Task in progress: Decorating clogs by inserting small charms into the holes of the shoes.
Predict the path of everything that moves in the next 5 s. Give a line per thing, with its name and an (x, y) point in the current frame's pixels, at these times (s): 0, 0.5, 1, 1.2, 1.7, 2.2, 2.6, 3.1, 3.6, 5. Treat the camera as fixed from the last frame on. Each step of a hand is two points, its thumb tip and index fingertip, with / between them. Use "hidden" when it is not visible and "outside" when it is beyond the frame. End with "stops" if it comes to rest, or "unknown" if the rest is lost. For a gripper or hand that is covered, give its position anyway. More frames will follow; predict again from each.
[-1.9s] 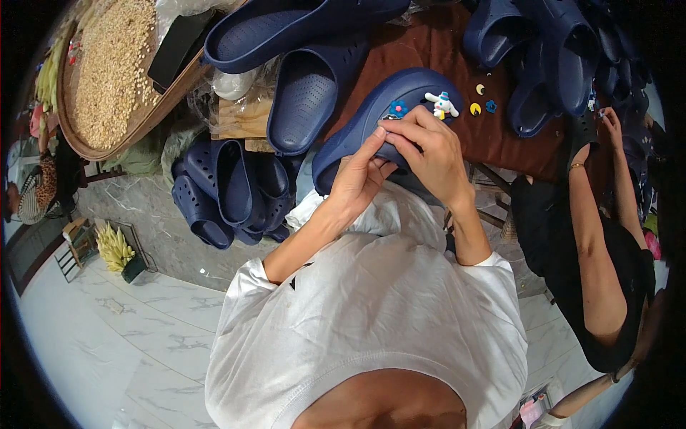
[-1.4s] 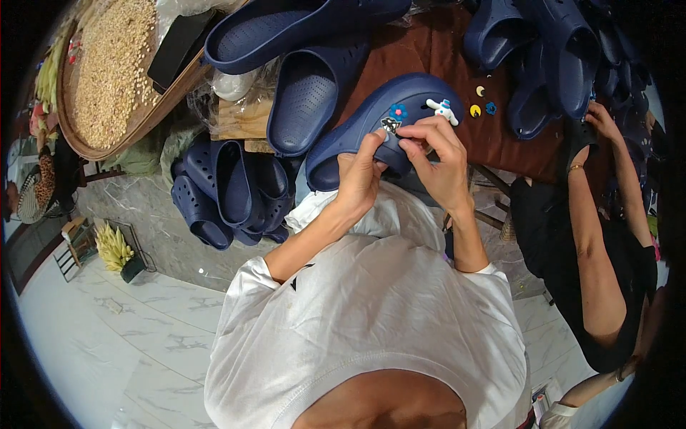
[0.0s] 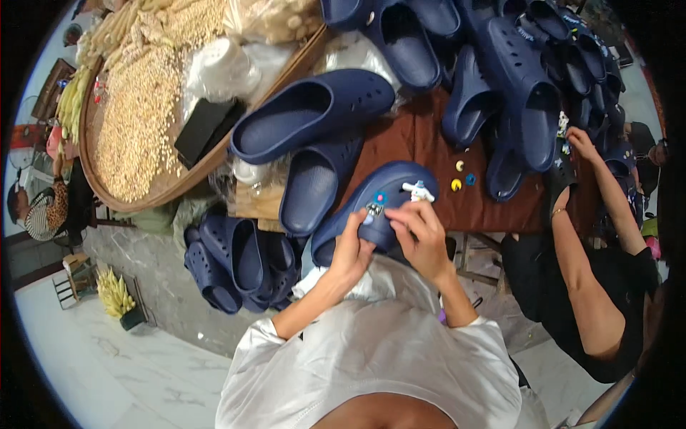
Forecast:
navy clog with white bunny charms: (375, 204) (394, 158) (442, 73) outside outside hidden hidden hidden hidden hidden
navy clog with open holes: (311, 110) (311, 110) (311, 110) (311, 110) (314, 107) (356, 168) (386, 199) (373, 193) stops
round bright yellow charm: (456, 184) (456, 184) (456, 184) (456, 184) (456, 184) (456, 184) (448, 189) (438, 195) (432, 191) (403, 196)
left hand: (363, 212)/(371, 210) (353, 177)/(375, 174) (338, 175)/(340, 158) (296, 140)/(288, 118) (296, 139)/(299, 124) (329, 212)/(325, 194) (373, 241)/(372, 229) (368, 236)/(366, 227) (394, 203)/(389, 194) (401, 214)/(397, 196)
right hand: (396, 225)/(391, 213) (378, 239)/(404, 203) (450, 128)/(465, 107) (454, 34)/(461, 26) (428, 30)/(431, 20) (452, 180)/(462, 165) (444, 180)/(450, 161) (444, 196)/(447, 188) (433, 196)/(435, 189) (404, 203)/(403, 190)

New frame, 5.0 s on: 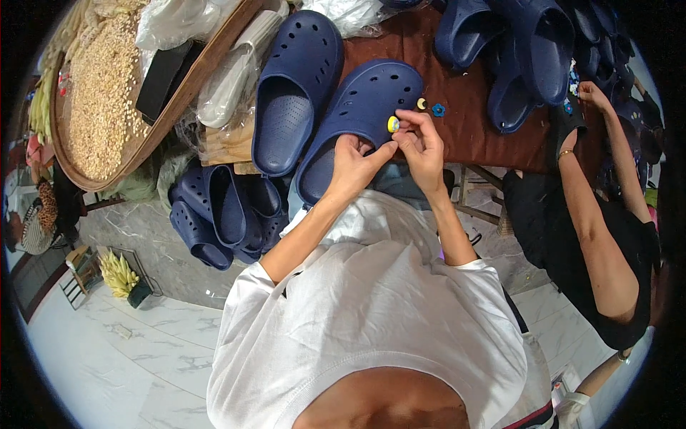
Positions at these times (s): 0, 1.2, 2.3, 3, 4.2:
round bright yellow charm: (393, 123) (389, 132) (387, 135) (390, 139) (386, 133)
round pale yellow charm: (421, 104) (424, 104) (393, 109) (396, 110) (390, 106)
left hand: (392, 143)/(386, 124) (372, 137)/(373, 130) (376, 142)/(379, 140) (378, 149)/(383, 145) (371, 141)/(373, 142)
right hand: (395, 132)/(393, 117) (424, 107)/(426, 100) (398, 107)/(399, 104) (395, 111)/(396, 104) (436, 109)/(438, 101)

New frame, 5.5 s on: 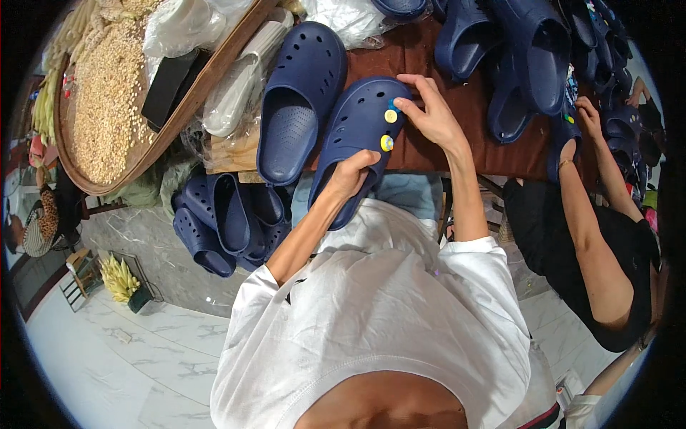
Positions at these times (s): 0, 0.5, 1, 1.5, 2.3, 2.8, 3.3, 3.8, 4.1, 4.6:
navy clog with open holes: (359, 139) (358, 139) (358, 138) (359, 141) (354, 142) (369, 116) (273, 45) stops
round bright yellow charm: (387, 143) (389, 144) (389, 143) (389, 146) (385, 143) (385, 110) (298, 24) (318, 27) (320, 25) (320, 32)
round pale yellow charm: (390, 116) (393, 116) (390, 119) (393, 120) (392, 115) (400, 75) (315, 3) (333, 13) stops
blue flower charm: (394, 105) (398, 103) (399, 104) (400, 108) (399, 105) (407, 62) outside (344, 9) stops
left hand: (372, 158)/(378, 157) (374, 148)/(375, 140) (372, 151)/(374, 143) (371, 147)/(371, 135) (375, 148)/(378, 140) (370, 136)/(377, 112) (282, 44)/(286, 38) (301, 55)/(293, 39) (293, 62)/(288, 38) (279, 83)/(285, 57)
right hand: (396, 103)/(401, 80) (394, 125)/(397, 109) (394, 126)/(386, 113) (389, 151)/(392, 134) (385, 149)/(380, 135) (408, 135)/(416, 115) (388, 129)/(387, 117) (390, 128)/(386, 122) (390, 130)/(384, 123) (409, 60)/(406, 50)

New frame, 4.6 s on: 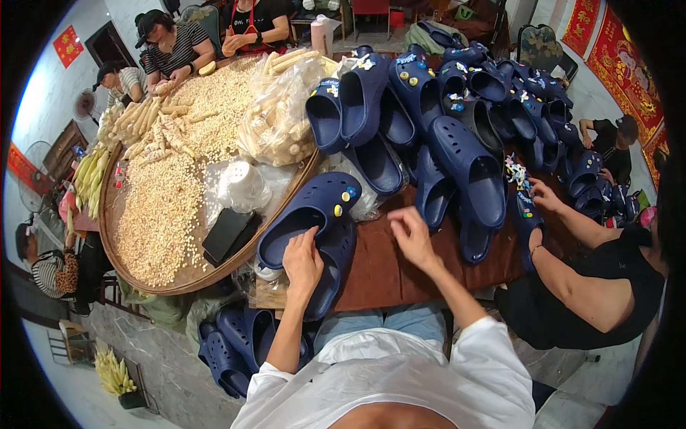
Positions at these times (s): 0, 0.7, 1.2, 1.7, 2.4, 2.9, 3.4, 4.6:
small navy clog: (377, 163) (376, 167) (391, 212) (382, 265) (388, 280) (388, 281) (389, 284) (393, 286)
blue Alice banner charm: hidden hidden (381, 168) (382, 222) (388, 237) (386, 239) (387, 240) (421, 250)
white bunny charm: hidden hidden (400, 177) (396, 238) (405, 252) (413, 248) hidden hidden
small round yellow charm: hidden hidden (369, 192) (363, 245) (371, 266) (371, 268) (376, 268) (377, 268)
pink and white charm: hidden hidden (375, 201) (366, 255) (374, 276) (372, 279) hidden (365, 276)
left hand: (312, 245)/(316, 228) (325, 252)/(331, 235) (365, 269)/(368, 253) (368, 266)/(358, 249) (380, 274)/(369, 255) (381, 272)/(369, 257) (381, 272)/(376, 259) (382, 268)/(366, 260)
right hand: (395, 223)/(392, 216) (392, 185)/(398, 175) (414, 256)/(418, 242) (397, 302)/(405, 293) (398, 252)/(411, 250) (414, 244)/(419, 240) (383, 246)/(394, 236) (388, 253)/(394, 251)

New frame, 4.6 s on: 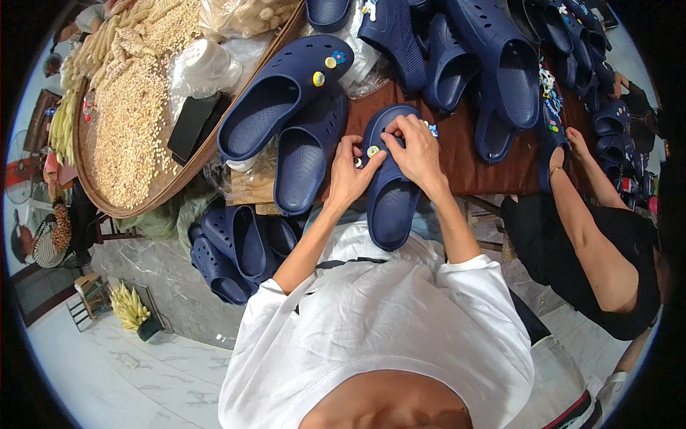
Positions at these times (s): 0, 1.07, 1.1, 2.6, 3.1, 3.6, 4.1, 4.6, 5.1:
navy clog with open holes: (283, 94) (283, 94) (283, 94) (283, 94) (283, 94) (283, 94) (282, 92) (285, 95) (289, 128)
small navy clog: (392, 177) (391, 175) (391, 175) (360, 167) (264, 31) (262, 30) (246, 52) stops
round bright yellow charm: (318, 78) (318, 78) (318, 78) (318, 78) (318, 78) (318, 78) (320, 73) (326, 80) (340, 114)
small round yellow charm: (373, 151) hidden hidden hidden hidden (418, 122) stops
left hand: (379, 153)/(360, 141) (362, 135)/(360, 138) (362, 134)/(361, 136) (327, 169)/(339, 139) (243, 14)/outside (240, 12)/outside (308, 104)/(299, 85) (322, 87)/(300, 100) (330, 127)/(310, 143)
right hand: (387, 136)/(395, 133) (390, 130)/(394, 129) (390, 129)/(394, 127) (418, 140)/(415, 133) (403, 140)/(405, 122) (403, 141)/(402, 128) (348, 91)/(349, 72) (323, 88)/(328, 71) (339, 124)/(341, 106)

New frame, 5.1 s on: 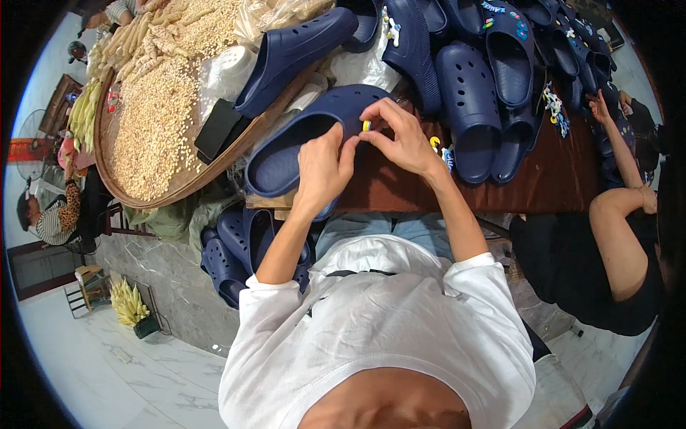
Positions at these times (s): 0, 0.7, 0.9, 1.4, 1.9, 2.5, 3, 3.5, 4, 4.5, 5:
navy clog with white bunny charms: (411, 56) (411, 56) (411, 56) (411, 56) (411, 56) (411, 56) (411, 56) (411, 56) (411, 56) (411, 35) (419, 67)
navy clog with open holes: (318, 135) (374, 191) (373, 190) (377, 185) (378, 185) (378, 184) (374, 187) (326, 142) (288, 121) (285, 130) (285, 131)
round bright yellow charm: (366, 125) (415, 159) (433, 150) hidden hidden hidden hidden hidden hidden hidden hidden
left hand: (355, 137)/(336, 151) (394, 197)/(386, 198) (388, 199)/(382, 193) (396, 185)/(398, 178) (397, 194)/(399, 195) (398, 194)/(397, 190) (398, 190)/(401, 189) (330, 143)/(331, 127) (292, 109)/(287, 117) (309, 149)/(293, 138) (326, 177)/(319, 164)
right hand: (363, 136)/(366, 120) (418, 157)/(414, 149) (429, 152)/(431, 145) (398, 163)/(416, 148) (410, 159)/(414, 149) (405, 148)/(423, 142) (425, 145)/(425, 142) (420, 160)/(425, 147) (417, 140)/(426, 119) (415, 83)/(421, 57) (405, 97)/(432, 71)

